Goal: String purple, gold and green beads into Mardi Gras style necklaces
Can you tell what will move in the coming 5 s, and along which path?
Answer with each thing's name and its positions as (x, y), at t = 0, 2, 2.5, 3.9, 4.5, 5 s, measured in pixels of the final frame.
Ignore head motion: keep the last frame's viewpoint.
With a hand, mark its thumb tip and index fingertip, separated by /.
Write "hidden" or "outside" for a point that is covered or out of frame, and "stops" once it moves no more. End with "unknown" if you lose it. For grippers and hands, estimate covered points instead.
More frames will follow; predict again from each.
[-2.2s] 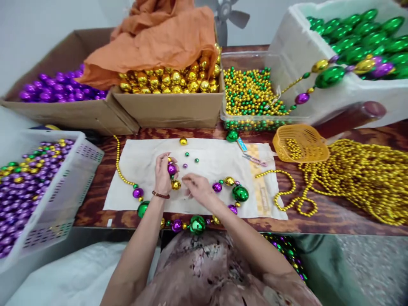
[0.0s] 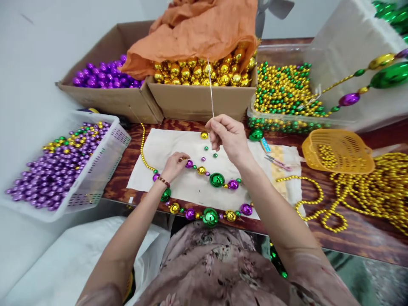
long beading needle: (211, 92) hidden (187, 155) (180, 167) (180, 164) (178, 151)
large green bead: (256, 135) hidden (168, 154) (161, 146) (174, 157) (185, 166)
right hand: (209, 117)/(208, 127) (178, 176)/(172, 175) (196, 175)/(194, 175) (191, 179)/(189, 181) (186, 172)/(182, 170) (193, 172)/(190, 175)

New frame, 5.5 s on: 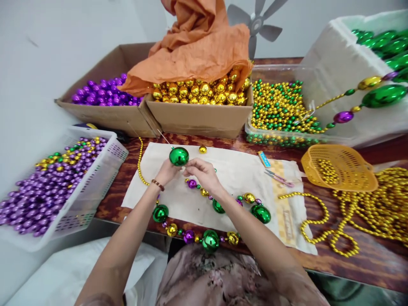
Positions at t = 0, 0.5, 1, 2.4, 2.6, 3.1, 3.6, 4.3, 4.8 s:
long beading needle: (166, 139) (162, 175) (155, 181) (157, 178) (173, 176) (162, 141) (184, 133) (189, 119) (163, 132)
large green bead: (179, 156) (140, 169) (146, 185) (142, 181) (133, 174) (145, 161) (151, 167) (162, 175) (162, 180)
small purple bead: (184, 172) (165, 170) (145, 168) (148, 166) (157, 165) hidden hidden hidden hidden
left hand: (181, 162)/(180, 163) (149, 171)/(149, 170) (141, 165)/(145, 164) (142, 160)/(149, 162) (150, 159)/(157, 160) (166, 143)/(169, 147) (179, 156)/(181, 160) (181, 162)/(184, 163) (157, 186)/(154, 188)
right hand: (186, 167)/(185, 169) (164, 179)/(164, 178) (174, 194)/(173, 195) (175, 189)/(175, 190) (173, 180)/(176, 178) (173, 168)/(172, 158) (181, 129)/(182, 135) (182, 133)/(184, 137) (160, 155)/(162, 160)

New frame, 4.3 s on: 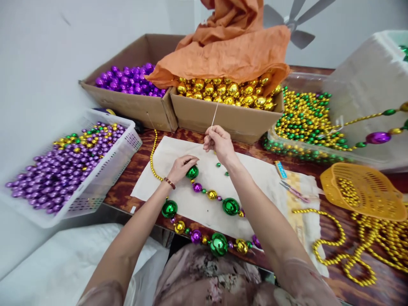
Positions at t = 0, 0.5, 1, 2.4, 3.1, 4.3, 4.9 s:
long beading needle: (214, 117) (187, 127) (200, 149) (175, 165) hidden (188, 168) (186, 172)
large green bead: (192, 172) (182, 177) stops
medium gold bead: (217, 151) (217, 151) (217, 151) (159, 152) (153, 142) (187, 163) (185, 166)
small green bead: (218, 164) (218, 164) (218, 164) (218, 164) (218, 164) (218, 164) (186, 152)
left hand: (197, 160)/(198, 162) (167, 181)/(164, 182) (173, 165)/(172, 168) (156, 148)/(159, 146) (146, 138)/(153, 136) (208, 159)/(208, 159) (202, 146)/(202, 144)
right hand: (205, 131)/(206, 135) (180, 151)/(181, 155) (194, 165)/(194, 168) (178, 169)/(176, 173) (181, 174)/(180, 179) (190, 174)/(187, 176) (188, 175)/(185, 177)

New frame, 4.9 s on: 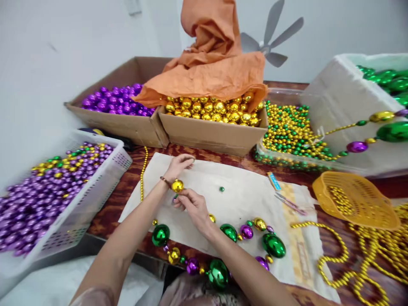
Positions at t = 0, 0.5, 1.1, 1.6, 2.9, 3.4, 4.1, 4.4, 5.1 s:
purple, gold and green bead necklace: (218, 274) (210, 277) (209, 279) (212, 278) (214, 276) stops
long beading needle: (178, 192) (168, 190) (155, 176) (157, 151) (231, 141) hidden hidden hidden hidden
large green bead: (173, 201) (173, 201) (173, 201) (173, 201) (173, 201) (173, 201) (166, 206) (167, 211) (175, 219)
medium gold bead: (177, 186) (156, 187) (153, 181) (158, 172) (160, 189) (162, 186) (157, 196) (155, 204) (158, 213)
small green bead: (178, 170) (141, 160) (150, 165) (163, 164) hidden (165, 178) (159, 186) (156, 193) (153, 200)
left hand: (194, 163)/(195, 160) (139, 158)/(143, 157) (149, 165)/(152, 161) (162, 155)/(165, 158) (174, 176)/(175, 180) (165, 174)/(167, 174) (155, 179)/(155, 181) (153, 185)/(152, 187) (151, 191)/(149, 193)
right hand: (180, 196)/(177, 199) (169, 193)/(167, 196) (168, 187)/(169, 183) (167, 177)/(169, 162) (224, 140)/(222, 145) (208, 167)/(207, 170) (200, 217)/(203, 208) (211, 224)/(207, 217) (219, 234)/(212, 226)

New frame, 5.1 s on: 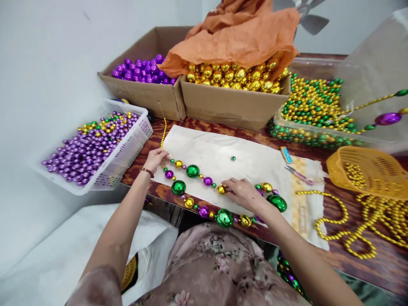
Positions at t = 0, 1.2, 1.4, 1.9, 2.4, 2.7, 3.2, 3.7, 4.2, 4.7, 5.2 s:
purple, gold and green bead necklace: (224, 218) (224, 218) (224, 218) (224, 218) (224, 217) (224, 216) (223, 216) (223, 216) (227, 216) (230, 214) (234, 215)
large green bead: (193, 171) (195, 177) (195, 176) (196, 176) (198, 178) (198, 179) (201, 179) stops
left hand: (170, 153)/(169, 155) (170, 158)/(169, 159) (169, 158)/(169, 159) (168, 158)/(168, 159) (168, 159)/(166, 160) (167, 161)/(166, 162) (170, 161)/(169, 160) stops
right hand: (228, 191)/(222, 186) (256, 199)/(253, 188) (257, 199)/(253, 187) (245, 203)/(241, 191) (250, 207)/(245, 194) (250, 206)/(245, 194) (272, 193)/(267, 183) (276, 204)/(280, 198) (287, 216)/(291, 204) (287, 222)/(291, 211) (291, 222)/(288, 214)

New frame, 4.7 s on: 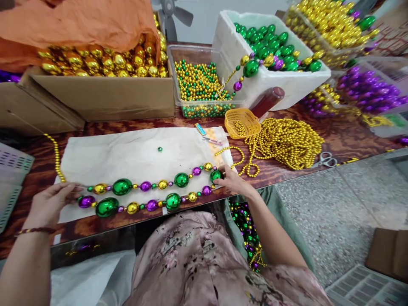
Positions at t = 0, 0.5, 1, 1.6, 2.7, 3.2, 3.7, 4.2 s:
purple, gold and green bead necklace: (173, 202) (176, 201) (181, 199) (181, 201) (178, 200) (177, 198) (180, 199) (174, 199)
medium gold bead: (99, 188) (100, 188) (101, 188) (104, 188) (118, 178) stops
small green bead: (90, 189) (90, 188) (91, 189) (95, 187) (124, 167) stops
left hand: (79, 186)/(78, 186) (80, 187)/(79, 186) (79, 186)/(78, 186) (76, 184)/(79, 183) (55, 139)/(45, 135) (37, 137)/(37, 137) (78, 170)/(79, 170) (73, 171)/(79, 173)
right hand: (214, 181)/(216, 172) (217, 180)/(215, 175) (220, 178)/(216, 169) (215, 171)/(217, 161) (103, 145)/(112, 148) (138, 143)/(139, 146) (213, 143)/(215, 144) (197, 132)/(194, 131)

